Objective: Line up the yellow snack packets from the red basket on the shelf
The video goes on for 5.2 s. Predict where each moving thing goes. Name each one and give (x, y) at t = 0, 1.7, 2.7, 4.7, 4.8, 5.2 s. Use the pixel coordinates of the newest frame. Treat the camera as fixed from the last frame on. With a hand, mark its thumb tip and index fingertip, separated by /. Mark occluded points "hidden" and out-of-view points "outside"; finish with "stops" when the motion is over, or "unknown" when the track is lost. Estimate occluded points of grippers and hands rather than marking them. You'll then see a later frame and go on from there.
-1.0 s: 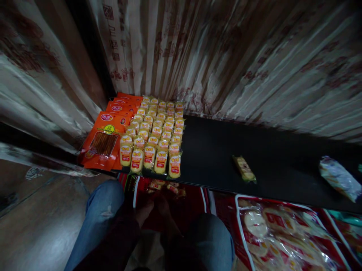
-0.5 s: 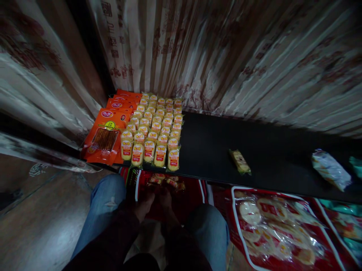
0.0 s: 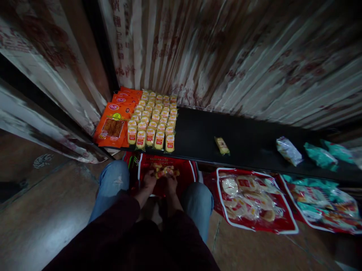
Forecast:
yellow snack packet: (160, 173) (175, 168) (177, 164) (176, 171) (177, 167) (186, 153)
left hand: (159, 175)/(157, 172) (170, 173)/(173, 163) (178, 172)/(177, 168) (176, 178)/(174, 173) (178, 177)/(175, 173) (190, 162)/(183, 162)
right hand: (167, 174)/(168, 173) (179, 178)/(179, 166) (180, 179)/(180, 168) (184, 181)/(181, 171) (186, 178)/(182, 168) (191, 166)/(188, 158)

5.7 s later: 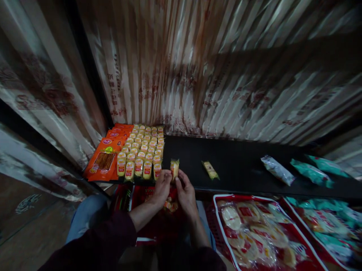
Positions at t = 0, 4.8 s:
yellow snack packet: (174, 169) (166, 134)
left hand: (169, 174)/(172, 174) (179, 151)/(180, 152)
right hand: (176, 177)/(177, 169) (174, 154)/(172, 150)

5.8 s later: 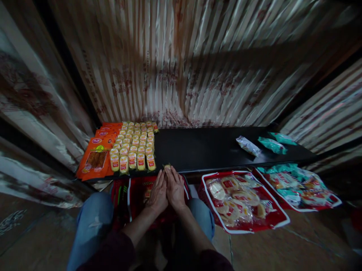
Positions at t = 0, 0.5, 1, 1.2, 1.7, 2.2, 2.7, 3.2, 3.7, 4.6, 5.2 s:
yellow snack packet: (167, 168) (163, 173) (165, 179) (165, 183) (165, 175) (168, 173) (169, 173) (171, 172) (170, 171) stops
left hand: (167, 187)/(168, 174) (163, 184)/(163, 172) (161, 186)/(160, 171) (161, 189)/(163, 177) (163, 186)/(161, 180) (167, 185)/(165, 179) (167, 184)/(165, 179) (166, 184)/(168, 179) (168, 179)/(167, 177) unknown
right hand: (169, 180)/(165, 169) (166, 179)/(168, 172) (172, 179)/(172, 177) (172, 179)/(172, 177) (168, 182)/(169, 176) (170, 181)/(170, 177) (171, 181)/(171, 177) (171, 180)/(174, 175) (171, 183)/(173, 175) (173, 181)/(170, 177) (174, 176)/(172, 173)

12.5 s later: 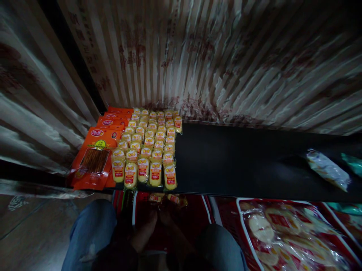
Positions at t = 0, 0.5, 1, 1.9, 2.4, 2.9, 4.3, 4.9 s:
yellow snack packet: hidden hidden (172, 214) (168, 227) (169, 233) (165, 231) (163, 232) (159, 237)

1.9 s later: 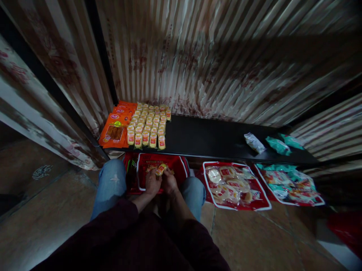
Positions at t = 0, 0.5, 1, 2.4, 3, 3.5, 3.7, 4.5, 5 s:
yellow snack packet: (161, 169) (162, 173) (159, 172) (158, 170) (156, 174) (156, 175) (156, 175) (155, 173) (157, 175)
right hand: (163, 171)/(163, 166) (167, 172)/(167, 169) (164, 177)/(165, 172) (162, 176)/(162, 172) (162, 176)/(163, 173) (161, 177)/(161, 173) (161, 176)/(160, 173) (158, 178)/(158, 176) (161, 177)/(159, 175)

